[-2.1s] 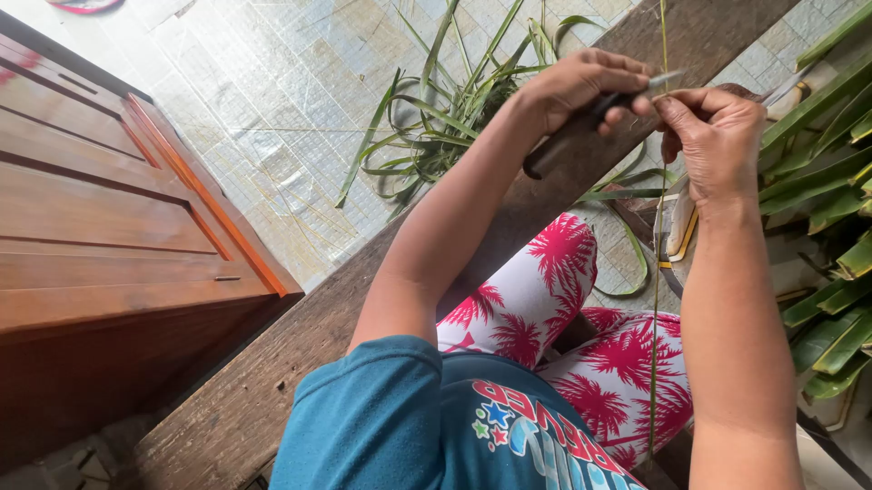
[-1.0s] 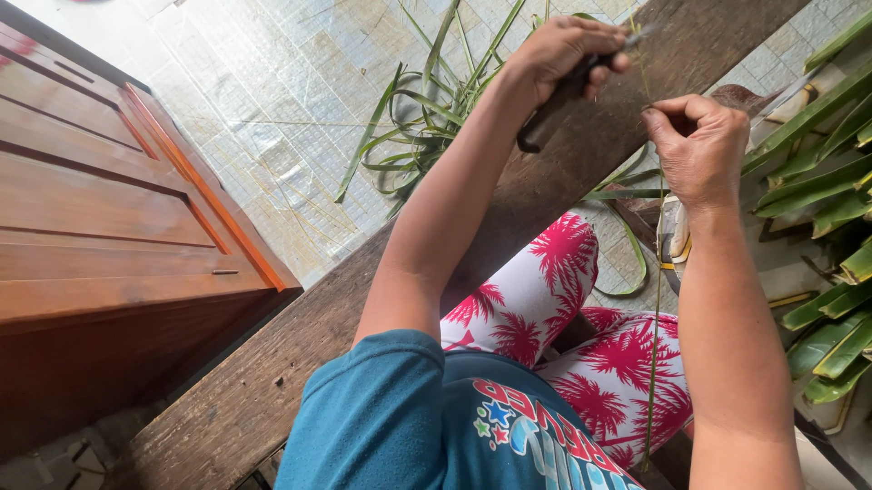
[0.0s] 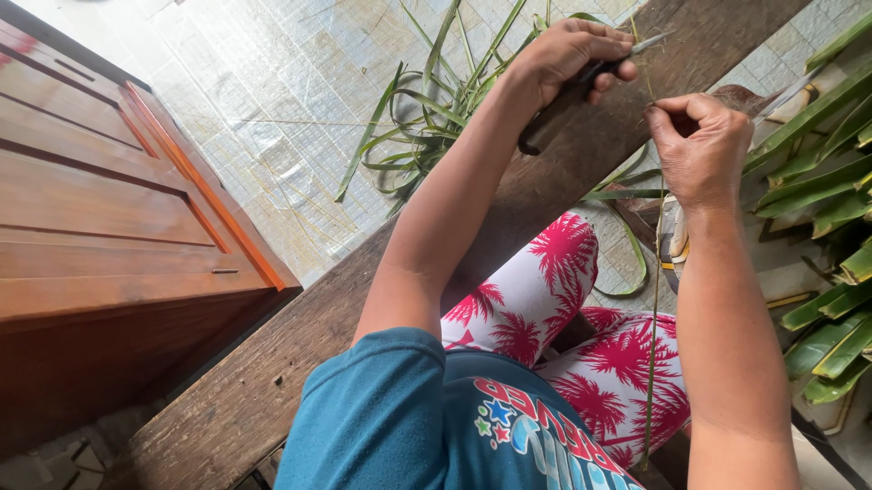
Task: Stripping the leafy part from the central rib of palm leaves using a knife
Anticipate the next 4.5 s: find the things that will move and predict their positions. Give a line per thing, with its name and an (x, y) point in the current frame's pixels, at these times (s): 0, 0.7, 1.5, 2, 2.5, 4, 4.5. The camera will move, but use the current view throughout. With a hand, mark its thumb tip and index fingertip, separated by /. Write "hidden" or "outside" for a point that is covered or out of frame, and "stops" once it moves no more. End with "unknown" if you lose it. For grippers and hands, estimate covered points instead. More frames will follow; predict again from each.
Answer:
small knife with dark wooden handle: (589, 80) (615, 117) (576, 72) (608, 108) (555, 58) (606, 115) (575, 82)
left hand: (627, 44)/(635, 43) (656, 89)/(663, 87) (616, 28)/(627, 22) (652, 78)/(656, 79) (590, 1)/(594, 7) (649, 85)/(660, 83) (618, 31)/(632, 20)
right hand: (655, 111)/(656, 107) (668, 101)/(663, 103) (660, 104)/(656, 107) (665, 99)/(659, 104) (653, 109)/(648, 113) (665, 102)/(661, 107) (671, 96)/(662, 101)

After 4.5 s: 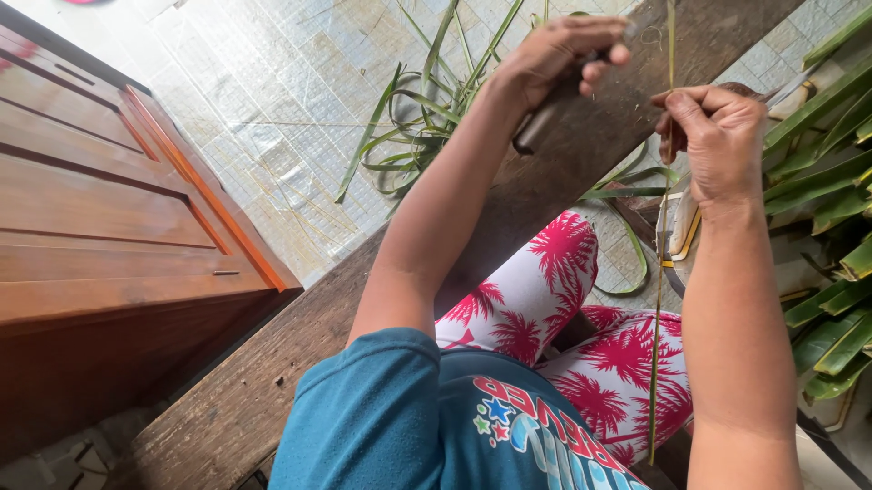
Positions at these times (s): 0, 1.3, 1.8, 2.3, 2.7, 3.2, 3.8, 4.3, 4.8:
small knife with dark wooden handle: (572, 82) (602, 107) (604, 116) (604, 115) (590, 86) (581, 90) (600, 113) (566, 76) (613, 114)
left hand: (615, 30)/(629, 19) (642, 78)/(653, 71) (648, 89)/(656, 88) (647, 89)/(654, 90) (630, 51)/(638, 52) (624, 52)/(633, 44) (643, 87)/(649, 87) (610, 26)/(618, 30) (651, 87)/(662, 78)
right hand: (669, 96)/(660, 100) (670, 100)/(659, 104) (663, 101)/(658, 98) (662, 105)/(657, 106) (655, 111)/(651, 110) (663, 105)/(660, 106) (660, 105)/(658, 108) (655, 114)/(650, 114) (674, 95)/(671, 104)

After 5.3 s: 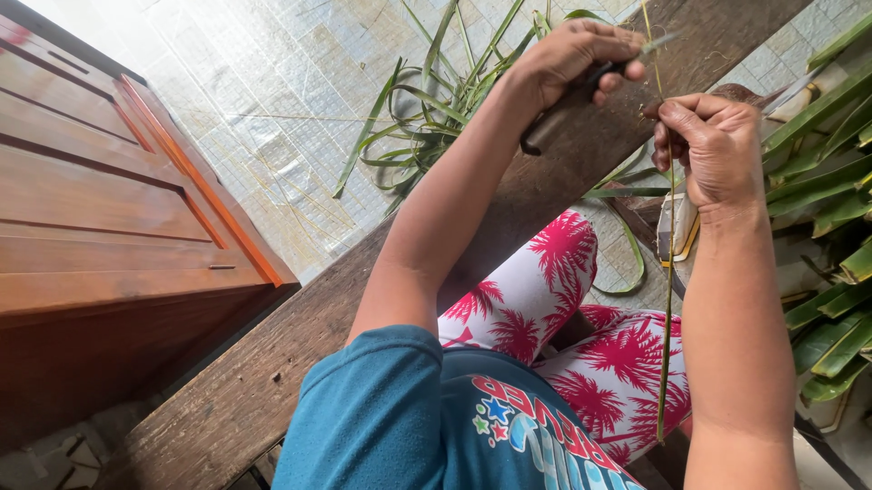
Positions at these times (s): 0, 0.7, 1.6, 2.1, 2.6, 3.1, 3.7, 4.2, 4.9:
small knife with dark wooden handle: (590, 82) (612, 113) (590, 92) (601, 103) (560, 65) (614, 114) (585, 75) (612, 111) (597, 91)
left hand: (636, 46)/(647, 44) (654, 86)/(663, 86) (638, 55)/(653, 49) (644, 75)/(653, 72) (606, 17)/(610, 22) (654, 88)/(668, 80) (629, 38)/(641, 34) (656, 86)/(668, 78) (642, 55)/(656, 43)
right hand: (665, 106)/(655, 113) (678, 100)/(673, 103) (671, 99)/(668, 101) (668, 103)/(662, 105) (653, 113)/(650, 114) (679, 96)/(671, 108) (665, 107)/(653, 115) (681, 95)/(676, 104) (680, 97)/(666, 103)

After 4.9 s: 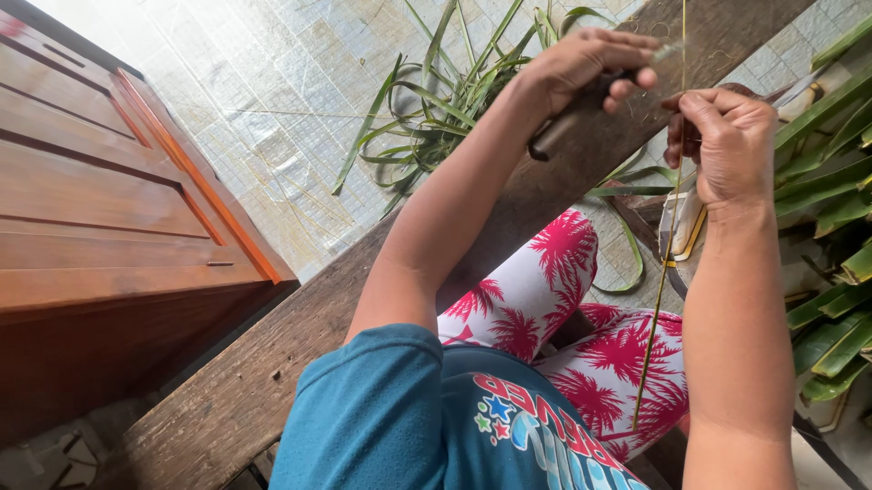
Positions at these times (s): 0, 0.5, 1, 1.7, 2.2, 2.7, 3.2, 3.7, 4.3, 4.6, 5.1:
small knife with dark wooden handle: (601, 91) (616, 109) (577, 69) (612, 110) (582, 72) (608, 97) (615, 115) (580, 77) (619, 119) (606, 103) (590, 96)
left hand: (647, 55)/(661, 44) (661, 81)/(669, 78) (621, 17)/(634, 10) (659, 83)/(667, 77) (619, 24)/(632, 20) (649, 63)/(664, 51) (658, 88)/(666, 89) (626, 35)/(633, 36) (660, 95)/(676, 88) (647, 72)/(660, 67) (636, 55)/(652, 50)
right hand: (685, 98)/(671, 104) (686, 100)/(677, 108) (668, 113)/(656, 120) (681, 103)/(673, 109) (673, 108)/(658, 113) (695, 93)/(680, 103) (677, 103)/(669, 113) (666, 112)/(653, 122) (685, 106)/(673, 108) (679, 106)/(671, 114) (680, 95)/(667, 104)

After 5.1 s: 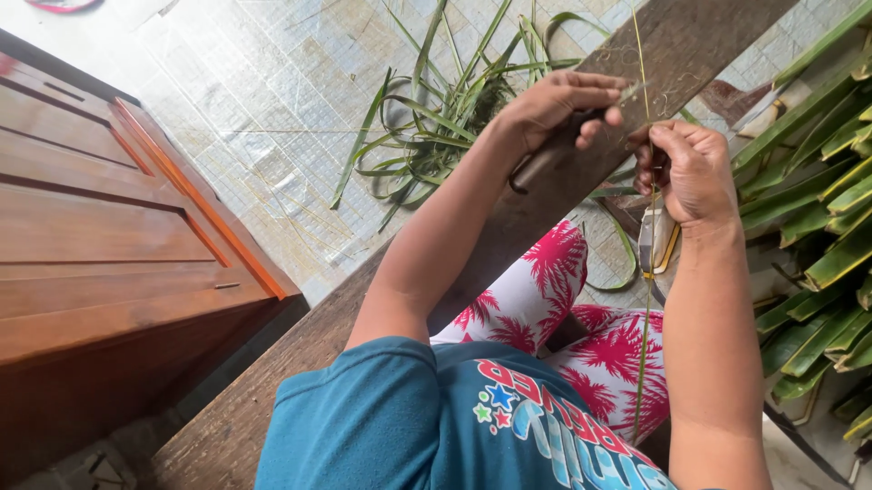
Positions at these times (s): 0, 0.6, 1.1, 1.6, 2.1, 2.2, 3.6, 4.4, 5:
small knife with dark wooden handle: (574, 129) (574, 119) (555, 93) (547, 109) (585, 151) (580, 139) (594, 180) (582, 168) (580, 165)
thin palm leaf rib: (653, 211) (649, 229) (663, 193) (654, 242) (641, 226) (640, 229) (646, 198) (636, 184) (637, 174)
left hand: (613, 96)/(628, 86) (614, 92)/(625, 91) (576, 61)/(586, 36) (572, 76)/(576, 39) (616, 121)/(627, 122) (609, 104)/(622, 104) (628, 163)/(630, 163) (616, 147)/(629, 147) (616, 143)/(628, 141)
right hand: (654, 131)/(642, 140) (642, 147)/(631, 160) (670, 162)/(652, 169) (658, 169)/(641, 175) (634, 178)/(626, 186) (633, 199)/(622, 196) (634, 176)/(630, 172) stops

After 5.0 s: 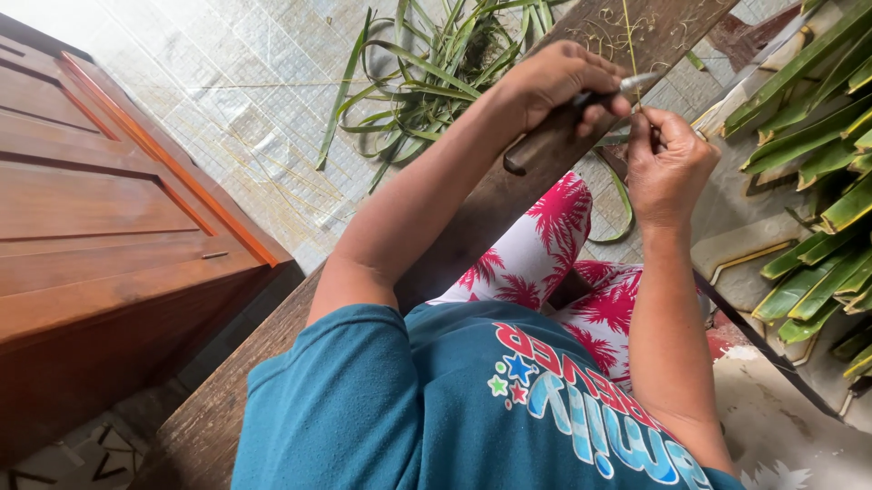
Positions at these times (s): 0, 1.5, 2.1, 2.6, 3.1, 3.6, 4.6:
small knife with dark wooden handle: (578, 110) (577, 122) (544, 65) (586, 130) (573, 103) (575, 107) (577, 112)
thin palm leaf rib: (640, 116) (632, 116) (628, 119) (643, 133) (640, 134) (650, 141) (650, 140)
left hand: (617, 82)/(629, 79) (612, 100)/(621, 98) (574, 20)/(589, 11) (622, 108)/(631, 103) (615, 75)/(621, 75) (620, 77)/(635, 74) (618, 86)/(634, 78)

